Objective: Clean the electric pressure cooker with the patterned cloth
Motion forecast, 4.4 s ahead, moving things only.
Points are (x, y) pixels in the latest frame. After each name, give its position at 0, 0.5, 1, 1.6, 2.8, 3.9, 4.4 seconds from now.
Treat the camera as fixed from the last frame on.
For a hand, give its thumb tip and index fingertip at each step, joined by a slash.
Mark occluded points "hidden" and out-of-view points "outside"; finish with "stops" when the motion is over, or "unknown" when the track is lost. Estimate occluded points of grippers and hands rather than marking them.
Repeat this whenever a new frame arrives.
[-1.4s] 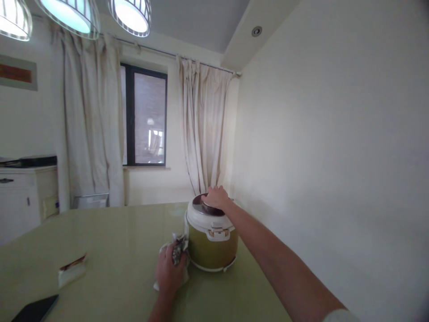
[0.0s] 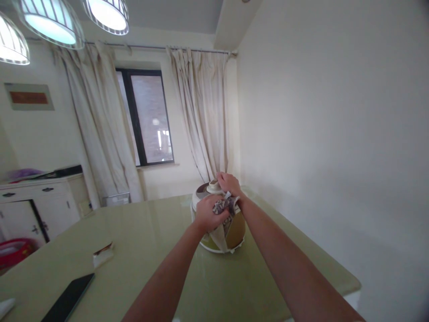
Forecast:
patterned cloth: (223, 217) (203, 202) (205, 237) (202, 221) (194, 212) (219, 240) (216, 204)
left hand: (226, 210)/(225, 206) (202, 191)/(200, 192) (206, 235)/(197, 222) (202, 215)/(199, 208) (195, 197)/(193, 197) (221, 245)/(223, 239) (219, 198)/(217, 193)

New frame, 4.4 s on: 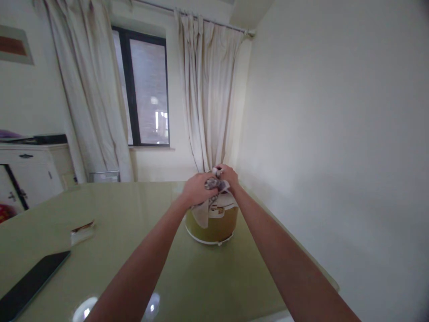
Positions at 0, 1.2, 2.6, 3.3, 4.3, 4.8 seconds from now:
patterned cloth: (210, 195) (202, 216) (211, 236) (215, 196) (189, 231) (211, 239)
left hand: (214, 189)/(213, 184) (205, 212)/(204, 204) (217, 250)/(219, 238) (220, 191)/(219, 186) (185, 219)/(183, 211) (207, 253)/(215, 241)
right hand: (215, 169)/(214, 170) (211, 171)/(211, 169) (213, 171)/(212, 169) (218, 168)/(212, 170) (225, 165)/(223, 172) (234, 172)/(234, 175)

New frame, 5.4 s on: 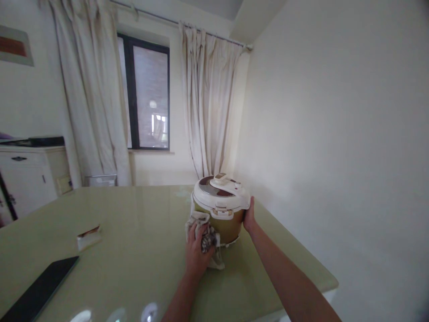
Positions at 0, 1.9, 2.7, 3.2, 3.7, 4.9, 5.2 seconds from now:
patterned cloth: (207, 238) (236, 227) (233, 226) (215, 248) (202, 253) (183, 229) (181, 242)
gold pressure cooker body: (221, 224) (212, 233) (211, 236) (218, 232) (216, 234) (213, 239) (212, 241)
pressure cooker lid: (220, 191) (220, 191) (220, 191) (220, 191) (220, 191) (215, 199) (214, 201)
left hand: (208, 241)/(205, 224) (240, 223)/(235, 209) (246, 244)/(246, 234) (219, 260)/(221, 250) (201, 245)/(195, 233) (186, 214)/(181, 209) (184, 233)/(175, 225)
right hand: (251, 195)/(237, 192) (241, 229)/(242, 217) stops

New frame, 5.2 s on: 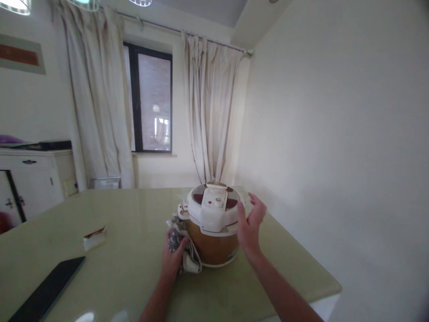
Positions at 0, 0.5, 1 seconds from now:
left hand: (185, 235)/(177, 227) (198, 251)/(184, 231) (197, 250)/(183, 230)
right hand: (238, 200)/(243, 191) (202, 186)/(211, 186) (202, 185)/(210, 184)

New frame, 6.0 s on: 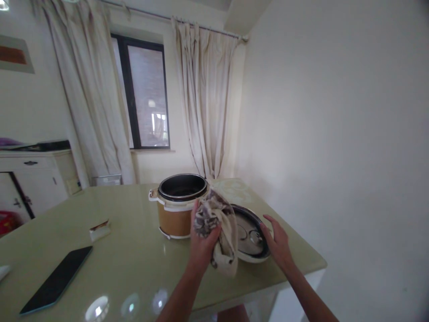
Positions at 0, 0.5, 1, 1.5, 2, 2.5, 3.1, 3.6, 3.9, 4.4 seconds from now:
patterned cloth: (217, 229) (247, 233) (231, 240) (245, 239) (222, 243) (248, 231) (240, 248) (231, 240) (237, 245) (224, 241)
pressure cooker lid: (247, 233) (239, 233) (241, 236) (240, 238) (233, 234) stops
left hand: (220, 223)/(204, 204) (220, 224)/(215, 215) (215, 227)/(213, 220) (214, 230)/(212, 218) (208, 237)/(205, 226) (216, 240)/(209, 222) (214, 240)/(208, 223) (209, 239)/(206, 223) (207, 237)/(205, 223) (205, 239)/(203, 224)
right hand: (261, 226)/(262, 215) (244, 237)/(243, 220) (221, 229)/(221, 218) (243, 236)/(237, 220) (214, 243)/(213, 231) (237, 225)/(233, 213) (242, 253)/(235, 247) (218, 233)/(218, 223) (234, 252)/(231, 241) (214, 238)/(213, 228)

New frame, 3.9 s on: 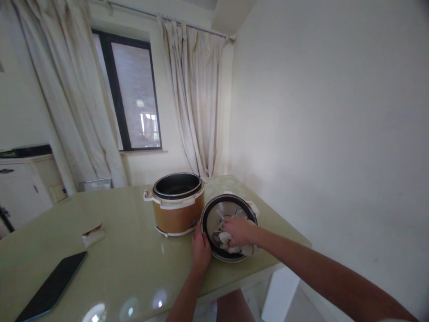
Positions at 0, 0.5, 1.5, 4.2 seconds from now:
patterned cloth: (233, 237) (220, 235) (219, 238) (213, 243)
left hand: (203, 233)/(201, 220) (202, 235)/(199, 220) (202, 235)/(200, 220) (216, 232)/(211, 217)
right hand: (230, 244)/(227, 234) (210, 233)/(209, 223) (210, 241)/(210, 230) (245, 227)/(243, 221)

